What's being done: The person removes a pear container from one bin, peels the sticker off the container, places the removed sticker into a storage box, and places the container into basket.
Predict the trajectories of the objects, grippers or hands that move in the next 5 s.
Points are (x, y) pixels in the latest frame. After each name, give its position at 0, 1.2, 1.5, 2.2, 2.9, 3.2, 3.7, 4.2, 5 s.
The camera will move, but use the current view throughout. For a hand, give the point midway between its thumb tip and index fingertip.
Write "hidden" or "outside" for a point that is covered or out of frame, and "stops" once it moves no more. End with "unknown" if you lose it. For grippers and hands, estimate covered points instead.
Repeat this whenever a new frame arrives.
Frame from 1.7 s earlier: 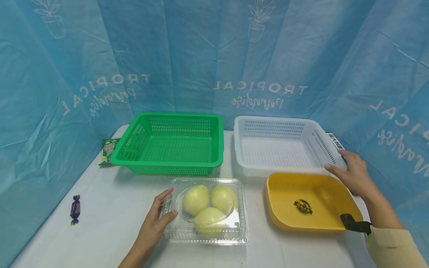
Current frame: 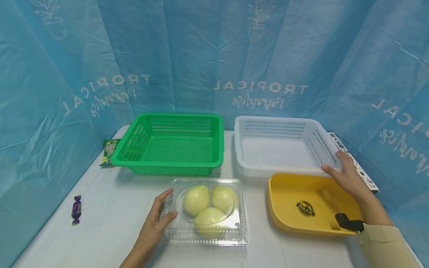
clear plastic container of pears: (208, 211) (211, 211) (211, 210) (211, 206) (221, 189) (231, 181) (247, 162) (257, 152) (267, 144)

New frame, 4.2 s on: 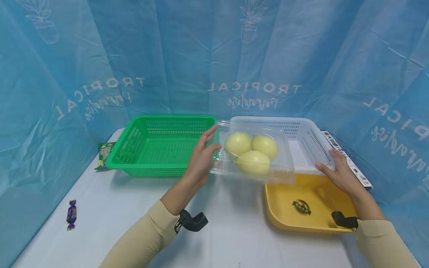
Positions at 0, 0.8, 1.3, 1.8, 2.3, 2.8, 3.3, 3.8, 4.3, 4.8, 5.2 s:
clear plastic container of pears: (252, 152) (261, 144) (265, 141) (269, 140) (270, 142) (273, 146) (272, 147) (273, 148) (275, 148) stops
left hand: (214, 135) (226, 127) (232, 124) (238, 123) (245, 125) (249, 129) (250, 130) (251, 132) (251, 134) (252, 137) (253, 139)

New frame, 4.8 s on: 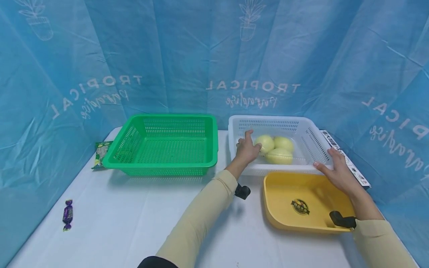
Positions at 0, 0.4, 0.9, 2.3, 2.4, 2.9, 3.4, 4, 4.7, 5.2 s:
left hand: (251, 136) (251, 139) (251, 139) (251, 139) (251, 140) (249, 144) (247, 146) (240, 148) (230, 150) (217, 152)

